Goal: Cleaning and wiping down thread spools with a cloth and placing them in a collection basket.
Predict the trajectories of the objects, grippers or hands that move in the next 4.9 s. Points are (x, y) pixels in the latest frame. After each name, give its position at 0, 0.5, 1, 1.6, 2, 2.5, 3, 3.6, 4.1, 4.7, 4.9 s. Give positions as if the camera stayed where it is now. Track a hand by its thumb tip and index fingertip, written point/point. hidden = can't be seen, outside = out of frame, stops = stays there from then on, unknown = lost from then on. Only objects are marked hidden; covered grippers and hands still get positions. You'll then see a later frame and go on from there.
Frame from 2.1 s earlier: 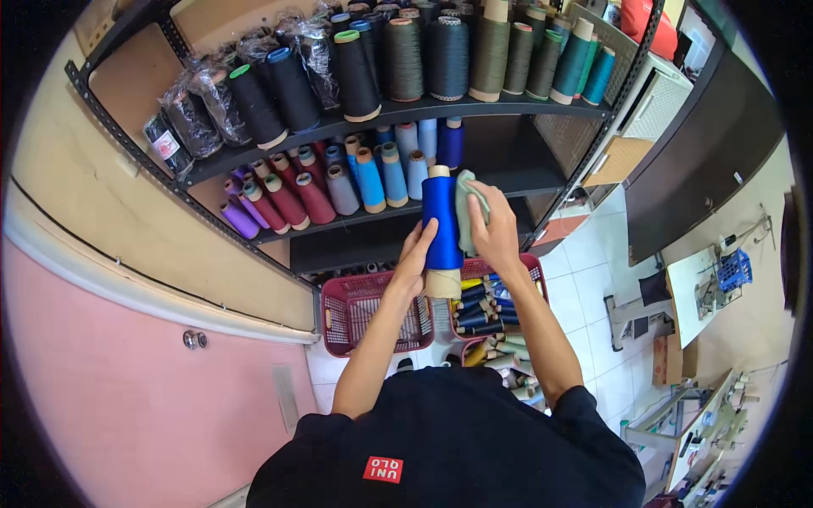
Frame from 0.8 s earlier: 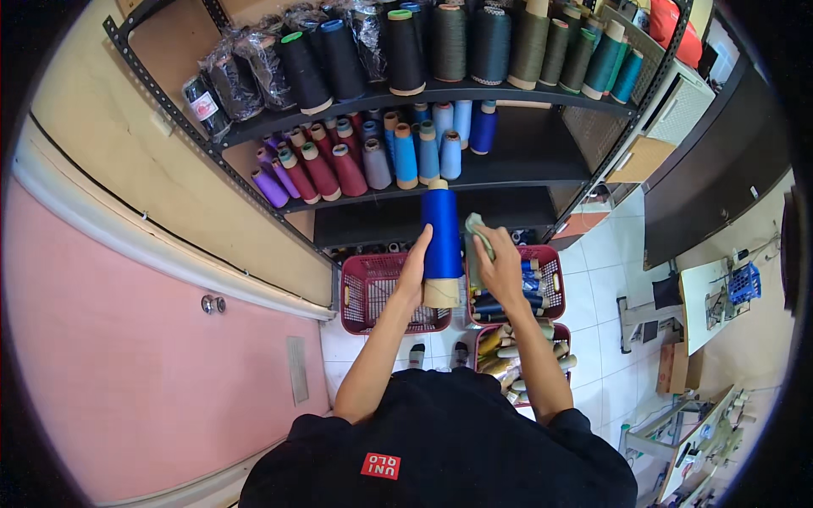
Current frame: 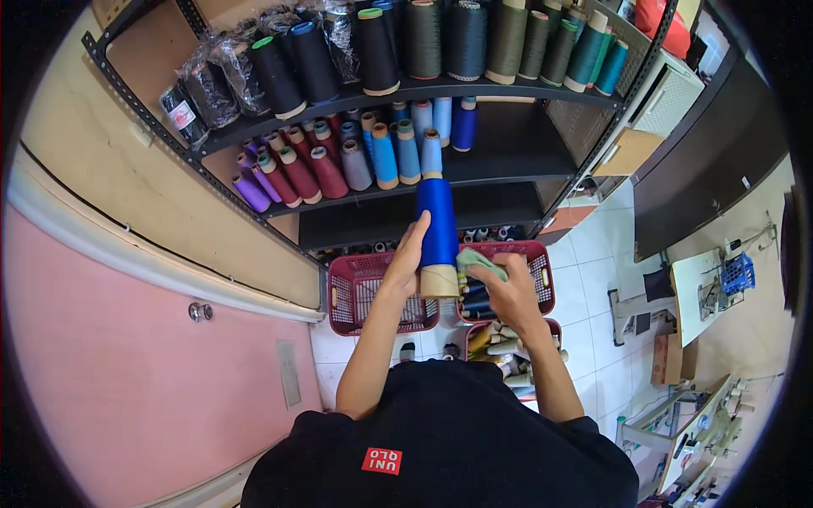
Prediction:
royal blue thread cone: (437, 235) (440, 229) (437, 226) (432, 229) (431, 232) (435, 234) (434, 239) (433, 249) (426, 254) (438, 240) (437, 232)
light green cloth: (478, 264) (475, 284) (447, 245) (462, 229) (450, 222) (451, 227) (459, 224) (471, 229) (464, 219) (436, 186) (464, 174)
left hand: (425, 213)/(438, 222) (422, 209)/(444, 222) (421, 212)/(444, 220) (411, 213)/(433, 218) (415, 214)/(436, 217) (417, 214)/(438, 218) (419, 219)/(437, 223) (415, 231)/(437, 239) (417, 239)/(434, 248) (451, 235)/(438, 214) (452, 229)/(437, 212)
right hand: (487, 282)/(468, 269) (483, 297)/(463, 284) (452, 250)/(448, 230) (460, 227)/(460, 214) (448, 218)/(446, 208) (452, 222)/(451, 211) (460, 220)/(460, 208) (478, 222)/(477, 210) (469, 216)/(468, 201) (461, 198)/(441, 184) (484, 190)/(471, 172)

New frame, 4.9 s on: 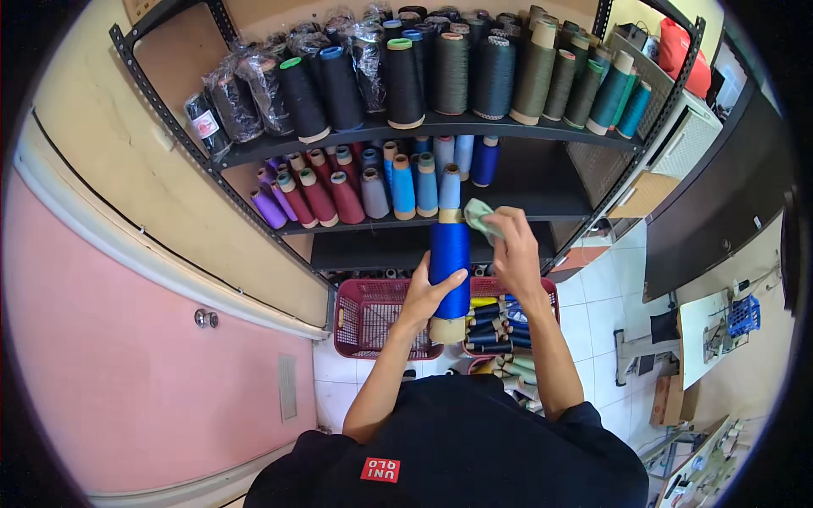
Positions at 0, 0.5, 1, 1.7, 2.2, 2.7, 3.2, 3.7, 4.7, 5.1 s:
light green cloth: (481, 217) (463, 222) (445, 235) (483, 229) (482, 242) (494, 233) (494, 238) (472, 254) (460, 263) (457, 262)
left hand: (465, 271)/(451, 252) (468, 273)/(441, 241) (469, 278)/(435, 242) (467, 282)/(435, 243) (471, 291)/(446, 249) (466, 291)/(447, 254) (461, 281)/(446, 250) (441, 263)/(447, 257) (431, 259)/(449, 262) (429, 253)/(450, 257)
right hand: (499, 235)/(488, 216) (486, 236)/(472, 214) (476, 248)/(455, 224) (503, 247)/(487, 222) (503, 257)/(477, 234) (509, 253)/(487, 223) (503, 254)/(500, 221) (485, 249)/(479, 219) (468, 254)/(461, 234) (466, 255)/(456, 238)

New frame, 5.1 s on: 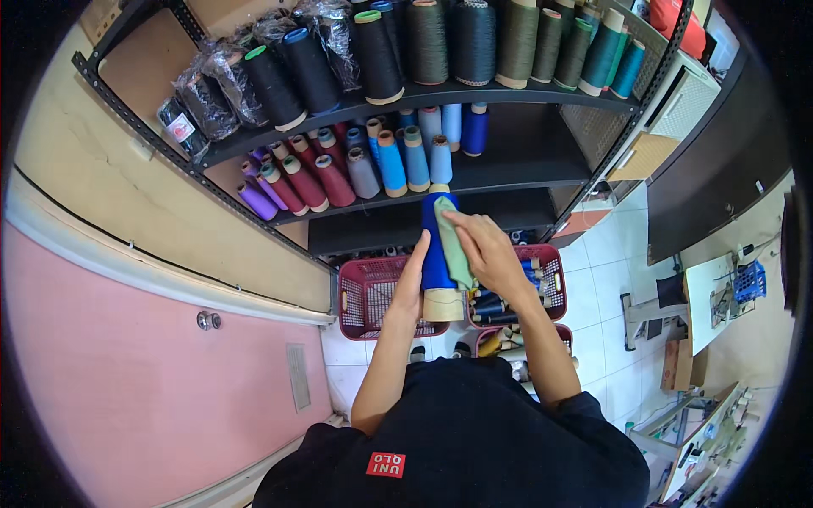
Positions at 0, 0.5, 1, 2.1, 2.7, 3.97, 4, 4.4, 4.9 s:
royal blue thread cone: (440, 251) (447, 251) (459, 261) (439, 267) (428, 259) (428, 255) (428, 254) (428, 259) (429, 265)
light green cloth: (452, 239) (471, 240) (486, 244) (476, 251) (437, 250) (427, 257) (431, 256) (432, 267) (447, 267)
left hand: (423, 231)/(446, 233) (430, 232)/(454, 238) (443, 245)/(462, 250) (424, 256)/(447, 260) (413, 246)/(433, 247) (409, 244)/(429, 244) (408, 245)/(428, 243) (406, 245)/(432, 245) (411, 250)/(434, 249)
right hand: (461, 230)/(449, 213) (478, 232)/(470, 213) (494, 235)/(486, 214) (483, 244)/(482, 230) (444, 245)/(444, 232) (438, 265)/(437, 250) (431, 272)/(433, 256) (437, 271)/(431, 252) (448, 261)/(445, 246)

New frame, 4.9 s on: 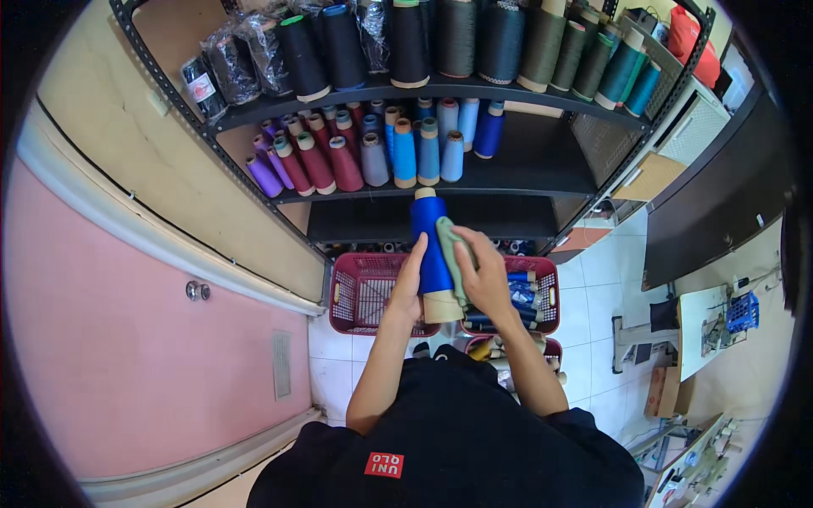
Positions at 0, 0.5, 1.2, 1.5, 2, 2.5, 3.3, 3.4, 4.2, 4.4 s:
light green cloth: (453, 254) (454, 249) (457, 238) (470, 239) (456, 255) (446, 292) (468, 244) (444, 249) (443, 224) (465, 226)
left hand: (418, 235)/(440, 238) (414, 236)/(436, 241) (417, 236)/(443, 241) (421, 242)/(440, 244) (418, 237)/(437, 245) (421, 237)/(446, 248) (411, 236)/(436, 244) (416, 239)/(435, 239) (462, 267)/(441, 236) (464, 268)/(441, 236)
right hand: (455, 248)/(454, 233) (457, 241)/(456, 226) (460, 231)/(459, 214) (473, 231)/(473, 215) (462, 267)/(458, 244) (461, 305)/(456, 292) (472, 242)/(468, 221) (448, 247)/(446, 225) (467, 231)/(451, 216) (482, 238)/(464, 228)

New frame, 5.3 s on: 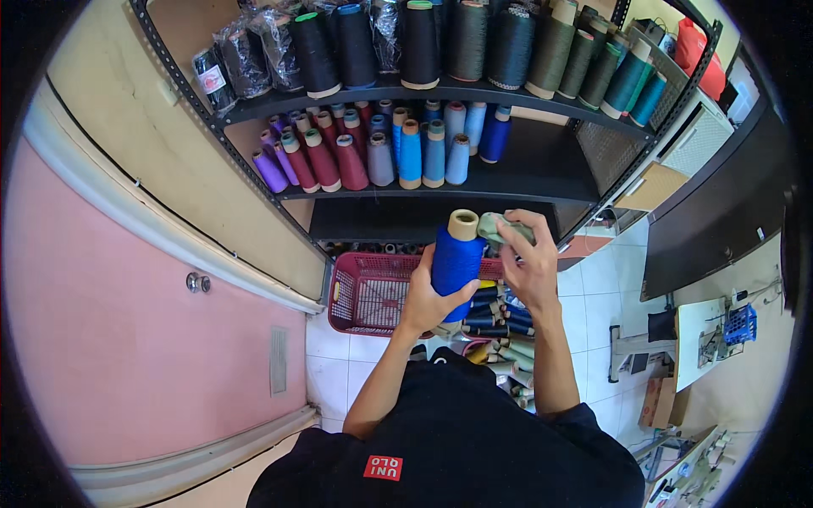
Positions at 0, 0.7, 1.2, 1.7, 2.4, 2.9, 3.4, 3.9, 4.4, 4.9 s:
royal blue thread cone: (456, 269) (459, 283) (456, 288) (454, 286) (449, 294) (454, 291) (457, 293) (456, 289) stops
light green cloth: (500, 229) (507, 233) (478, 235) (498, 234) (494, 234) (484, 243) (496, 239) (487, 243) (494, 234) (490, 234)
left hand: (476, 284)/(451, 246) (472, 296)/(460, 259) (461, 286)/(460, 261) (466, 292)/(457, 260) (456, 292)/(458, 264) (450, 281)/(454, 264) (458, 289)/(465, 267) (450, 272)/(458, 260) (451, 274)/(465, 261) (446, 260)/(464, 260)
right hand: (503, 249)/(492, 222) (512, 249)/(501, 222) (493, 251)/(475, 226) (508, 251)/(492, 224) (505, 252)/(488, 225) (493, 259)/(483, 234) (502, 257)/(496, 228) (494, 259)/(487, 232) (501, 253)/(496, 225) (501, 251)/(495, 221)

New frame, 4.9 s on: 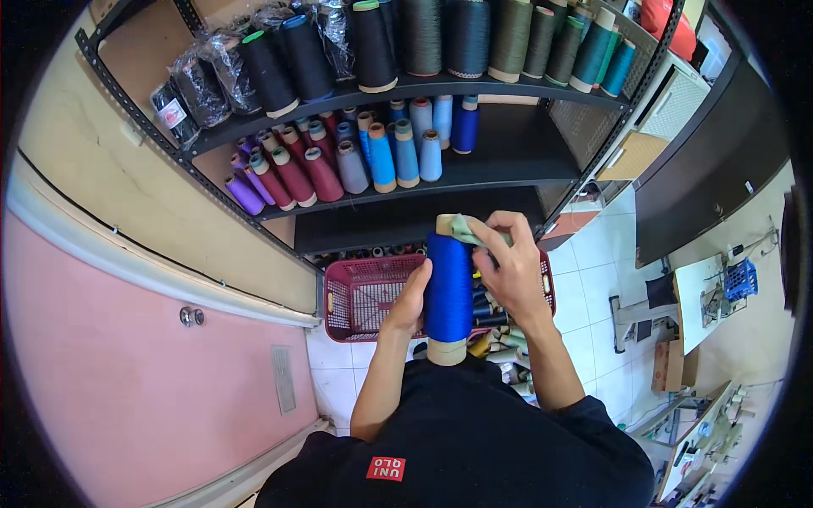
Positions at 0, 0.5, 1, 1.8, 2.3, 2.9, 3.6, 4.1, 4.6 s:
royal blue thread cone: (447, 287) (452, 280) (473, 208) (465, 135) (461, 143) (446, 137) (453, 137) stops
light green cloth: (469, 231) (491, 227) (507, 230) (481, 155) (477, 159) (458, 152) (492, 185) (534, 335) (537, 332)
left hand: (429, 262)/(449, 259) (442, 267)/(456, 259) (483, 213)/(464, 192) (476, 151)/(443, 134) (474, 167)/(439, 159) (465, 154)/(431, 152) (477, 182)/(460, 173) (474, 308)/(473, 307) (480, 296)/(478, 302)
right hand: (483, 247)/(472, 218) (498, 245)/(490, 222) (510, 239)/(510, 214) (480, 156)/(478, 143) (474, 163)/(474, 151) (458, 155)/(458, 143) (497, 175)/(493, 167) (541, 326)/(539, 322) (536, 321)/(535, 327)

